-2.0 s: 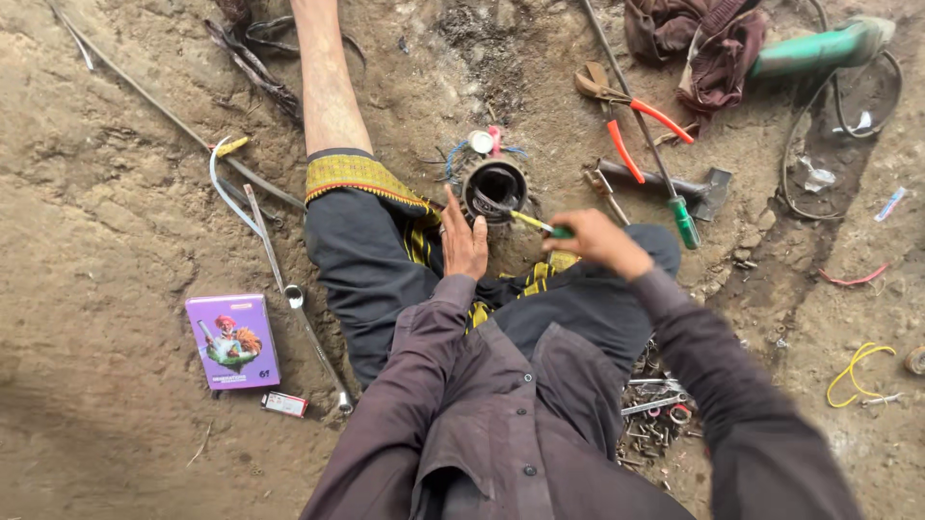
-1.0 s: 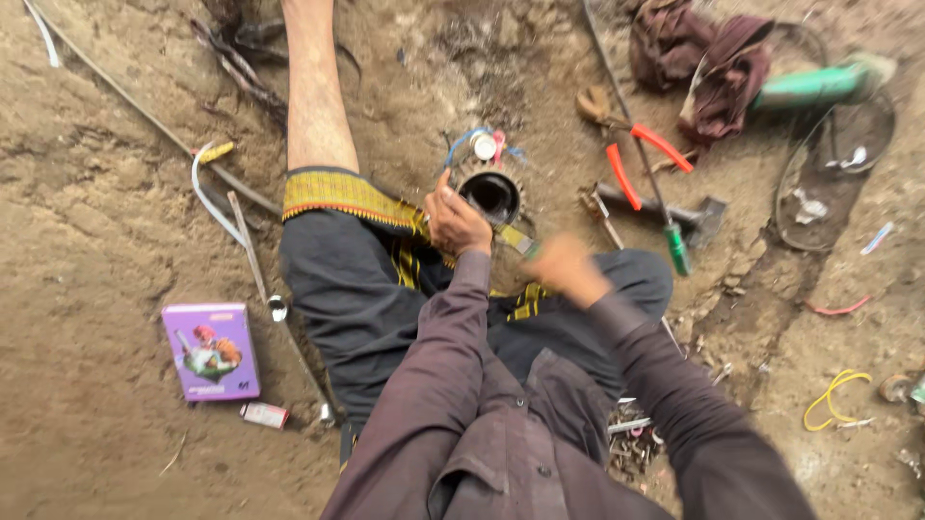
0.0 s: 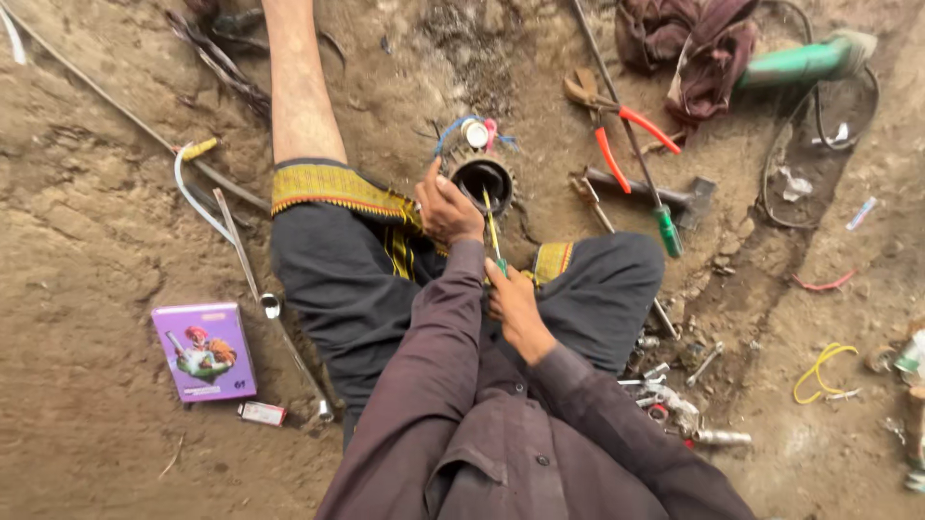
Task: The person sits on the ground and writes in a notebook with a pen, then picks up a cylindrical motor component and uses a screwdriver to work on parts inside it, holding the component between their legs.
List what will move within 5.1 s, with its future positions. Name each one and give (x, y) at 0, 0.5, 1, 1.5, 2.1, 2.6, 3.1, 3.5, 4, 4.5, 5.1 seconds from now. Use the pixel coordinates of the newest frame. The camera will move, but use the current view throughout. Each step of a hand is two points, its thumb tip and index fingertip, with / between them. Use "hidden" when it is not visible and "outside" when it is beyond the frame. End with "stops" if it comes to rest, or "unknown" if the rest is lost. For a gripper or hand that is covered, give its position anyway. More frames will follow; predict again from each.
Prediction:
green-handled screwdriver with yellow shaft: (496, 241) (503, 227) (506, 190) (578, 232) (565, 224) (545, 236) (545, 242) (539, 236) (524, 223) (519, 225) (559, 252)
left hand: (439, 178)/(437, 159) (441, 177)/(440, 159) (441, 168)/(439, 152) (433, 197)/(423, 178) (451, 223)/(435, 200) (453, 220)/(433, 200) (456, 218)/(434, 198) (457, 217)/(435, 198) (457, 216)/(435, 196) (457, 215)/(433, 196) (475, 220)/(474, 201)
right hand: (492, 268)/(495, 283) (515, 245)/(521, 249) (574, 139)/(557, 170) (729, 232)/(666, 244) (683, 229)/(637, 239) (572, 242)/(574, 234) (559, 269)/(563, 241) (566, 266)/(564, 238) (523, 241)/(544, 249) (521, 242)/(540, 253) (565, 272)/(583, 284)

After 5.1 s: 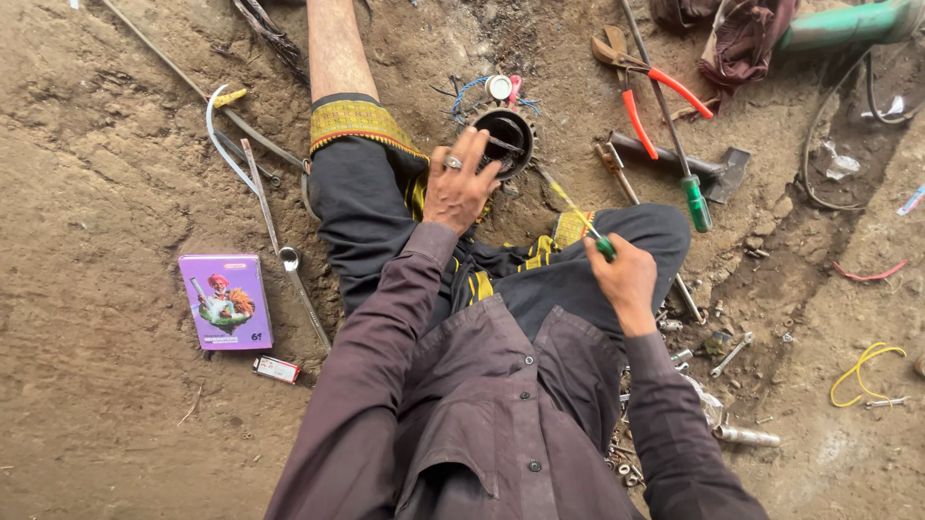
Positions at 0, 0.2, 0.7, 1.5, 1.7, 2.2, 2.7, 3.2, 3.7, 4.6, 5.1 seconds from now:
green-handled screwdriver with yellow shaft: (581, 218) (599, 234) (594, 254) (644, 245) (654, 243) (627, 242) (626, 242) (606, 241) (611, 277) (519, 191) (588, 213)
cylindrical motor component with wires: (500, 142) (501, 140) (501, 137) (503, 139) (502, 144) (502, 162) (499, 164) (496, 140) stops
left hand: (496, 180)/(495, 159) (486, 178)/(496, 157) (480, 167)/(493, 151) (493, 179)/(489, 151) (493, 171)/(483, 149) (494, 198)/(490, 178) (498, 191)/(486, 172) (491, 142)/(483, 136) (469, 148)/(472, 136) (432, 147)/(431, 135) (453, 179)/(451, 163)
right hand: (586, 239)/(604, 253) (599, 255)/(619, 275) (592, 272)/(612, 292) (627, 268)/(635, 292) (631, 265)/(638, 290) (612, 265)/(619, 288) (611, 265)/(619, 285) (592, 270)/(597, 284) (565, 246)/(563, 225) (519, 225)/(526, 230) (560, 224)/(552, 221)

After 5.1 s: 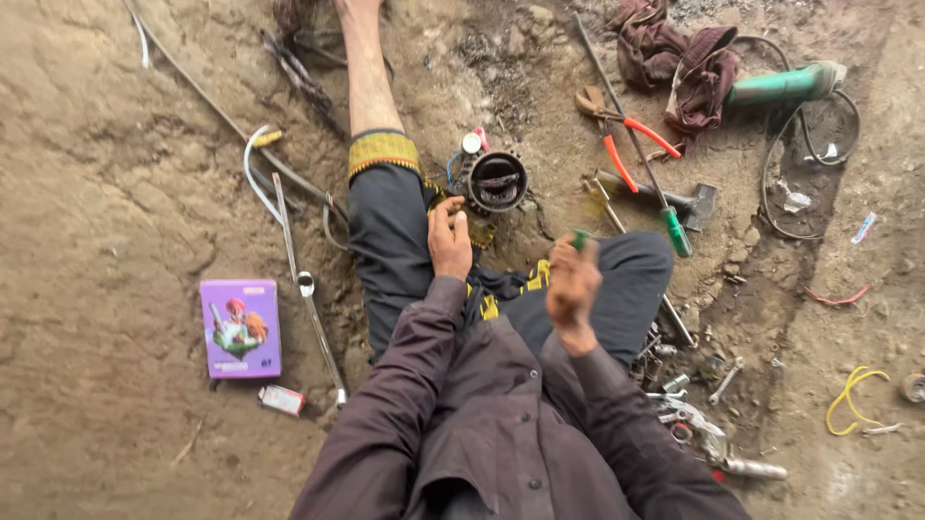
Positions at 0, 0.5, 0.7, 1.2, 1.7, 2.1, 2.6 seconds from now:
green-handled screwdriver with yellow shaft: (581, 237) (626, 247) (549, 224) (588, 232) (522, 240) (521, 236) (576, 231)
left hand: (460, 212)/(459, 198) (465, 212)/(463, 200) (464, 211)/(462, 198) (493, 198)/(488, 177) (474, 217)/(464, 181) (452, 220)/(449, 195) (458, 213)/(460, 190)
right hand: (558, 247)/(550, 246) (571, 249)/(566, 240) (550, 261)/(548, 264) (566, 270)/(560, 268) (543, 278)/(547, 276) (528, 279)/(535, 280) (552, 282)/(548, 262)

